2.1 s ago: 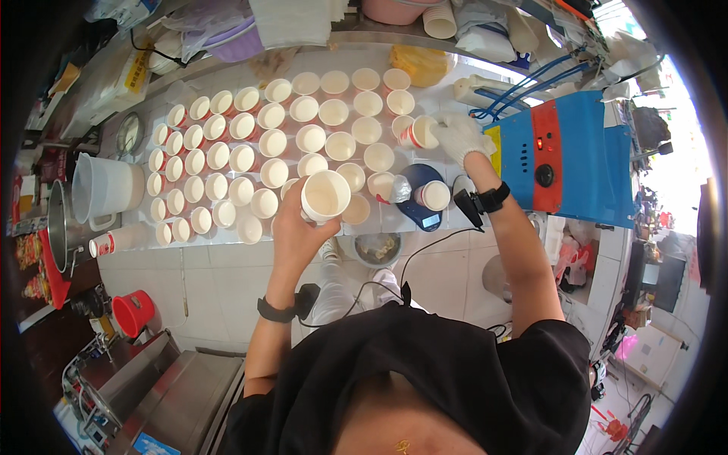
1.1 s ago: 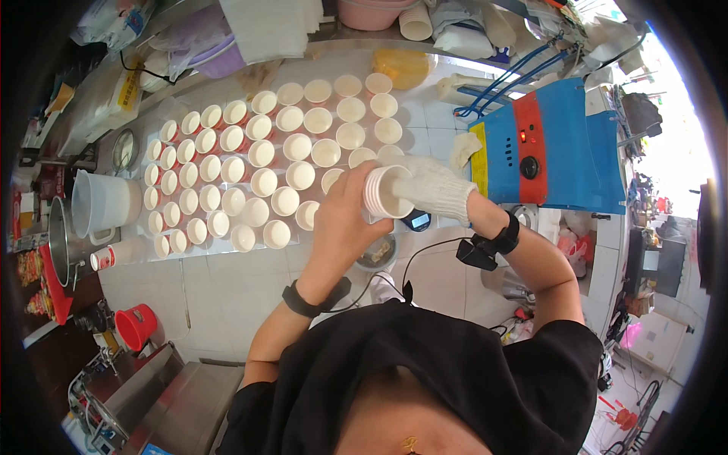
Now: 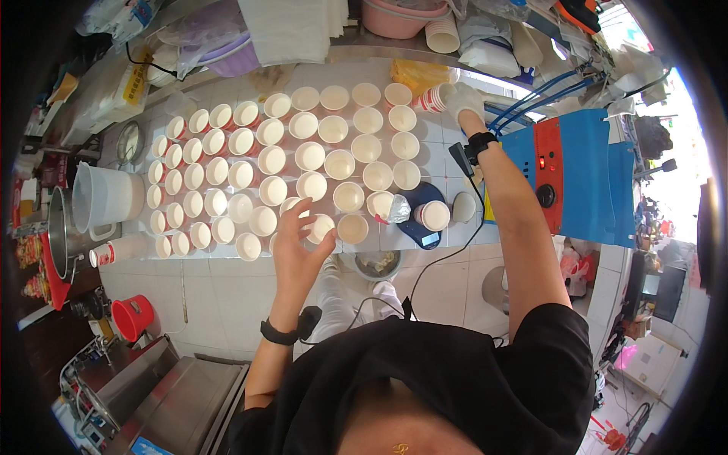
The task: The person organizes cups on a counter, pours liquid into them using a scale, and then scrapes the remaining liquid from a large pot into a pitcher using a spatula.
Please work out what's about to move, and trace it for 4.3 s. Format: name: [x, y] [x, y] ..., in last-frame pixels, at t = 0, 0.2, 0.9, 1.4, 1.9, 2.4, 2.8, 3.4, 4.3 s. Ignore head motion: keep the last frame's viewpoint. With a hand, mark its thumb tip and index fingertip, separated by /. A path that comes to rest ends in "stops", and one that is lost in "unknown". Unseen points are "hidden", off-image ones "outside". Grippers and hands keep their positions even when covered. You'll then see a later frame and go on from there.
stack of red and white paper cups: [432, 99] [433, 98] [436, 124] [452, 120] [443, 151] [475, 129] [458, 107] [459, 136] [451, 149]
left hand: [333, 234]/[310, 201] [334, 233]/[313, 201] [339, 230]/[321, 198] [346, 228]/[324, 196] [355, 232]/[342, 202] [396, 256]/[393, 233] [384, 259]/[378, 236] [379, 246]/[375, 224] [363, 246]/[358, 227]
right hand: [449, 91]/[454, 91] [452, 89]/[453, 87] [457, 115]/[460, 115] [468, 114]/[466, 108] [465, 143]/[464, 140] [491, 125]/[493, 122] [470, 102]/[472, 100] [468, 129]/[468, 126] [437, 94]/[439, 92]

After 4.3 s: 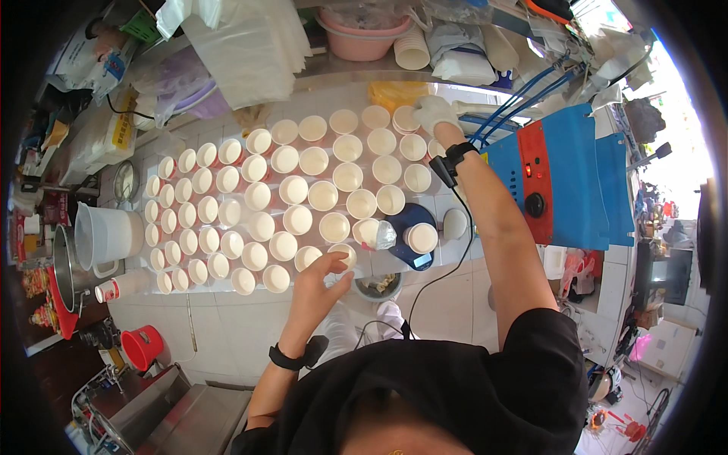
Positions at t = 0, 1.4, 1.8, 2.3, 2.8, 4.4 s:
left hand: [350, 276]/[344, 257] [379, 292]/[373, 267] [291, 327]/[278, 306] [148, 357]/[138, 342] [89, 335]/[92, 325] [73, 311]/[73, 308]
right hand: [417, 110]/[419, 107] [491, 226]/[487, 210] [430, 354]/[424, 324] [192, 390]/[189, 370] [114, 334]/[118, 323] [63, 312]/[66, 307]

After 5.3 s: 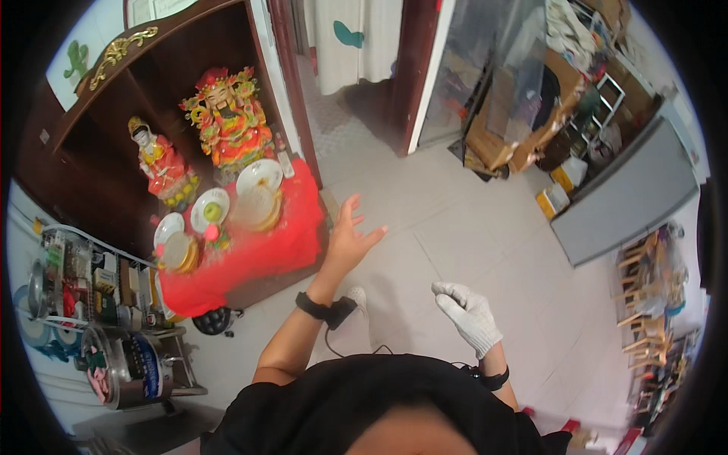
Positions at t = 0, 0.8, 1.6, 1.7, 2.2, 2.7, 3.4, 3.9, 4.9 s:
large metal whisk: hidden hidden hidden hidden [179, 14] [179, 14] [154, 37] [172, 20] [177, 22]
yellow and white spatula: hidden hidden hidden hidden hidden hidden outside [163, 14] [155, 17]
left hand: [385, 228]/[357, 192] [335, 40]/[310, 40] [296, 23]/[290, 21] [284, 22]/[277, 20] [261, 35]/[255, 35] [243, 30]/[238, 34] [201, 9]/[197, 11] [161, 20]/[153, 21] [151, 18]/[149, 22]
right hand: [443, 299]/[441, 287] [390, 40]/[386, 39] outside outside [217, 10]/[211, 12] [189, 19]/[184, 20] [160, 43]/[158, 46] [169, 32]/[166, 34] [179, 35]/[176, 36]

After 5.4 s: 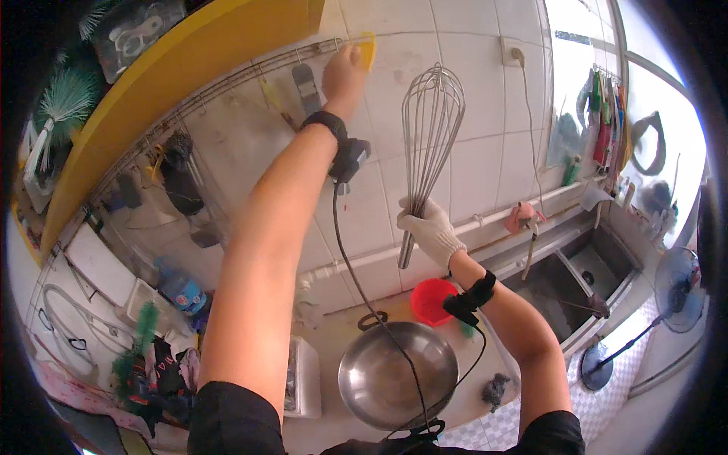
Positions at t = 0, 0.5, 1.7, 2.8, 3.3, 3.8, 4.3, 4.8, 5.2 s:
large metal whisk: [428, 157] [419, 128] [309, 138] [309, 138] [309, 138] [309, 138] [309, 138] [309, 138] hidden
yellow and white spatula: [366, 57] [372, 114] [281, 202] [343, 231] [336, 260] [322, 249] [217, 407] hidden hidden
left hand: [359, 47]/[357, 53] [363, 108]/[367, 112] [281, 190]/[294, 186] [213, 117]/[222, 117] [217, 120]/[229, 123] [218, 154]/[218, 157] [224, 375]/[241, 359] outside unknown
right hand: [407, 216]/[406, 205] [404, 168]/[408, 173] [311, 187]/[321, 176] [368, 210]/[357, 210] [363, 241]/[355, 239] [363, 236]/[347, 225] [278, 413]/[279, 412] outside unknown

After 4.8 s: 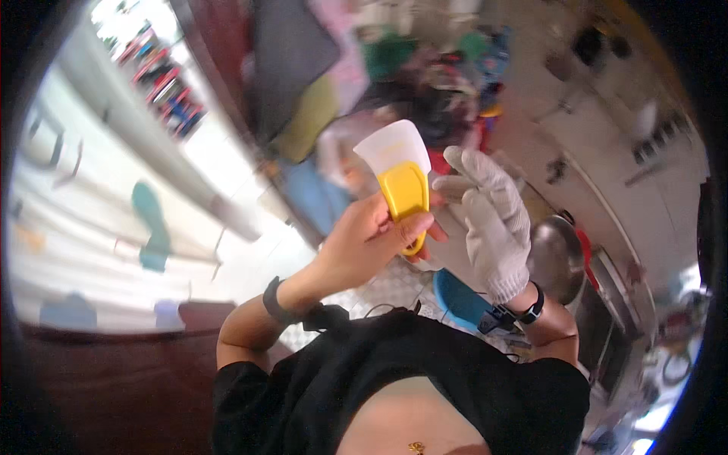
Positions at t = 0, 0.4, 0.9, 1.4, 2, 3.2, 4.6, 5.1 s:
yellow and white spatula: [402, 182] [215, 220] [126, 170] [133, 119] [168, 56] [205, 8] [161, 31] [159, 33]
left hand: [432, 219]/[439, 202] [222, 235]/[244, 246] [126, 179]/[132, 178] [133, 118]/[142, 116] [164, 55]/[170, 56] [193, 11]/[196, 14] [169, 36]/[172, 41] [171, 39]/[172, 42]
right hand: [468, 200]/[457, 163] [213, 188]/[210, 191] [194, 160]/[188, 172] [181, 124]/[185, 126] [165, 61]/[166, 66] [207, 7]/[203, 11] [163, 29]/[164, 31] [160, 31]/[162, 33]

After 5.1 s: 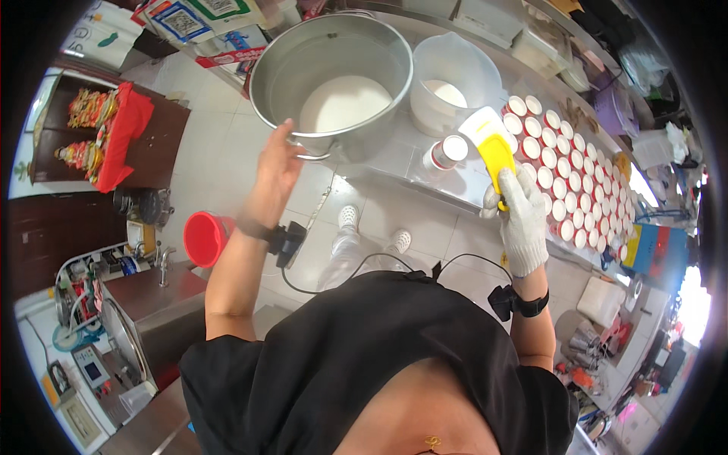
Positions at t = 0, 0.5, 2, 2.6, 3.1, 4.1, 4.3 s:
yellow and white spatula: [494, 151] [434, 119] [305, 96] [291, 87] [288, 93] [284, 103] [281, 106]
large steel pot: [332, 85] [313, 94] [296, 108] [305, 111] [306, 113] stops
left hand: [284, 122]/[287, 125] [236, 109]/[238, 106] [236, 138]/[233, 126] [239, 133]/[237, 121] [247, 140]/[241, 118] [246, 129]/[241, 109] [245, 127]/[239, 109]
right hand: [503, 170]/[488, 172] [447, 137]/[435, 149] [301, 100]/[293, 106] [292, 89]/[290, 95] [292, 104]/[287, 113] [284, 109]/[278, 116] [284, 111]/[287, 126]

